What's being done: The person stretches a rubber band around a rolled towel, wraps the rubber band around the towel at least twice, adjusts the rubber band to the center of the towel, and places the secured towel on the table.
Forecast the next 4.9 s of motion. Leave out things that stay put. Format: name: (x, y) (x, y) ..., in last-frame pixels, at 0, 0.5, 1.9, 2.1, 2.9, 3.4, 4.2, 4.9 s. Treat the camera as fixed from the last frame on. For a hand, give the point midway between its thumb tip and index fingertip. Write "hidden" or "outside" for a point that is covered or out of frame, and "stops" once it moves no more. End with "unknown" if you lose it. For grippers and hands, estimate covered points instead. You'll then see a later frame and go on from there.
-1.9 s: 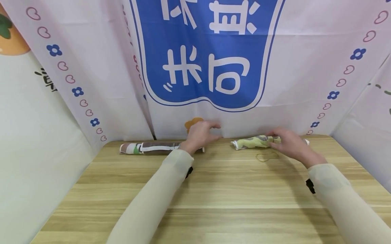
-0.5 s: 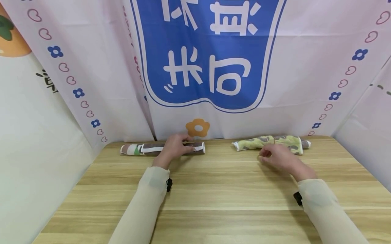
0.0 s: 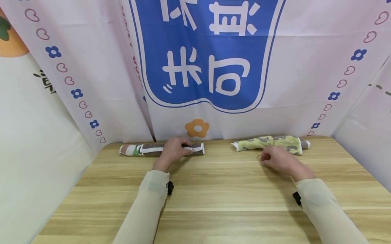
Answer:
brown and white rolled towel: (161, 149) (162, 149) (161, 150) (162, 149) (171, 154) (179, 158) (190, 164) (188, 163)
thin tan rubber band: (261, 159) (260, 158) (266, 153) (266, 153) (267, 153) (242, 156) (240, 152) (223, 150)
left hand: (187, 148) (187, 150) (187, 143) (188, 141) (195, 145) (204, 151) (216, 158) (216, 152)
right hand: (255, 162) (256, 162) (260, 153) (265, 149) (258, 148) (239, 143) (231, 143) (222, 148)

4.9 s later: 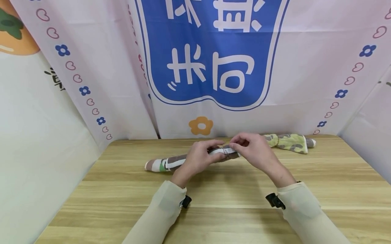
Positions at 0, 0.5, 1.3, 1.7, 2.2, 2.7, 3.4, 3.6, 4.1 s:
brown and white rolled towel: (192, 159) (186, 156) (189, 152) (190, 152) (180, 153) (180, 154) (177, 155) (177, 155) (186, 153)
thin tan rubber band: (227, 147) (222, 146) (224, 143) (225, 143) (208, 141) (212, 145) (209, 142) (211, 140) (218, 137)
left hand: (219, 150) (213, 144) (209, 137) (209, 136) (200, 132) (200, 133) (195, 129) (196, 129) (203, 130)
right hand: (225, 146) (221, 151) (224, 148) (225, 153) (208, 162) (204, 151) (208, 143) (209, 143) (219, 137)

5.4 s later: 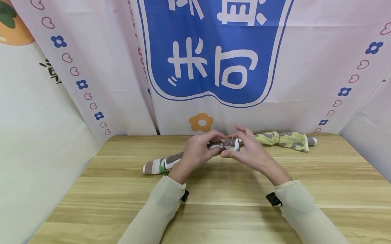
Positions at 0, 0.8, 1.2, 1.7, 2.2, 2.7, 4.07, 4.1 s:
thin tan rubber band: (232, 144) (229, 153) (230, 154) (228, 152) (232, 152) (231, 152) (226, 137) (226, 137)
left hand: (218, 143) (217, 144) (218, 140) (221, 144) (227, 149) (224, 150) (212, 132) (212, 132)
right hand: (219, 145) (220, 149) (220, 148) (214, 150) (216, 154) (219, 156) (229, 144) (229, 144)

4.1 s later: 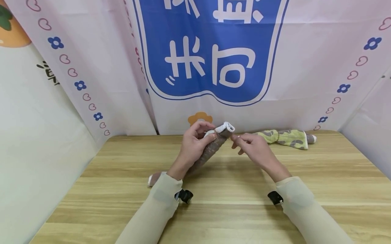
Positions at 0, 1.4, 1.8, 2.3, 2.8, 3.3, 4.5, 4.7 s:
brown and white rolled towel: (195, 158) (191, 163) (191, 163) (186, 162) (186, 162) (192, 161) stops
thin tan rubber band: (225, 136) (216, 138) (217, 138) (223, 137) (216, 135) (218, 133) (223, 145) (224, 144)
left hand: (210, 131) (206, 130) (206, 130) (201, 128) (200, 126) (205, 125) (217, 141) (220, 142)
right hand: (227, 143) (212, 154) (212, 144) (215, 136) (217, 138) (220, 137) (219, 137) (218, 142)

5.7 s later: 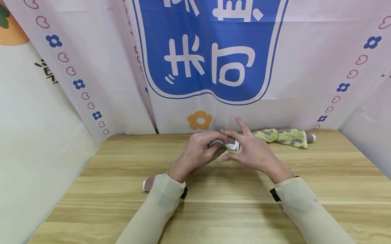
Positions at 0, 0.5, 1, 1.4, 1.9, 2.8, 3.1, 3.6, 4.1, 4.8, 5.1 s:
brown and white rolled towel: (191, 165) (199, 168) (197, 170) (199, 171) (199, 171) (197, 167) (199, 172) (199, 172) (195, 167) (212, 165) (216, 172)
thin tan rubber band: (226, 145) (220, 139) (218, 134) (222, 133) (223, 134) (226, 138) (228, 137) (226, 138) (217, 136) (233, 128) (233, 130)
left hand: (219, 143) (213, 133) (209, 130) (213, 131) (215, 132) (217, 136) (219, 137) (217, 140) (208, 133) (219, 131) (220, 134)
right hand: (216, 145) (215, 142) (216, 144) (221, 134) (222, 134) (224, 142) (226, 140) (224, 141) (213, 149) (227, 135) (228, 136)

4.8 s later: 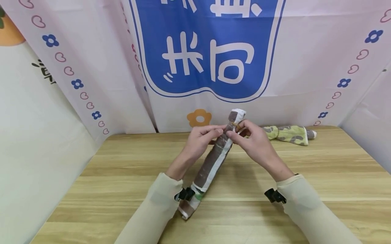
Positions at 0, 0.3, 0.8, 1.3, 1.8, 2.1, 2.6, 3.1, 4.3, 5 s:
brown and white rolled towel: (212, 164) (216, 170) (220, 177) (219, 180) (219, 175) (219, 174) (215, 172) (220, 171) (228, 166) (228, 168)
thin tan rubber band: (233, 126) (233, 128) (231, 132) (226, 137) (223, 130) (221, 131) (218, 128) (214, 129) (217, 124) (217, 125)
left hand: (219, 129) (219, 132) (217, 132) (216, 135) (217, 124) (216, 125) (211, 124) (209, 125) (207, 119) (206, 118)
right hand: (227, 134) (227, 135) (225, 139) (218, 143) (218, 136) (217, 136) (215, 135) (213, 136) (212, 130) (212, 129)

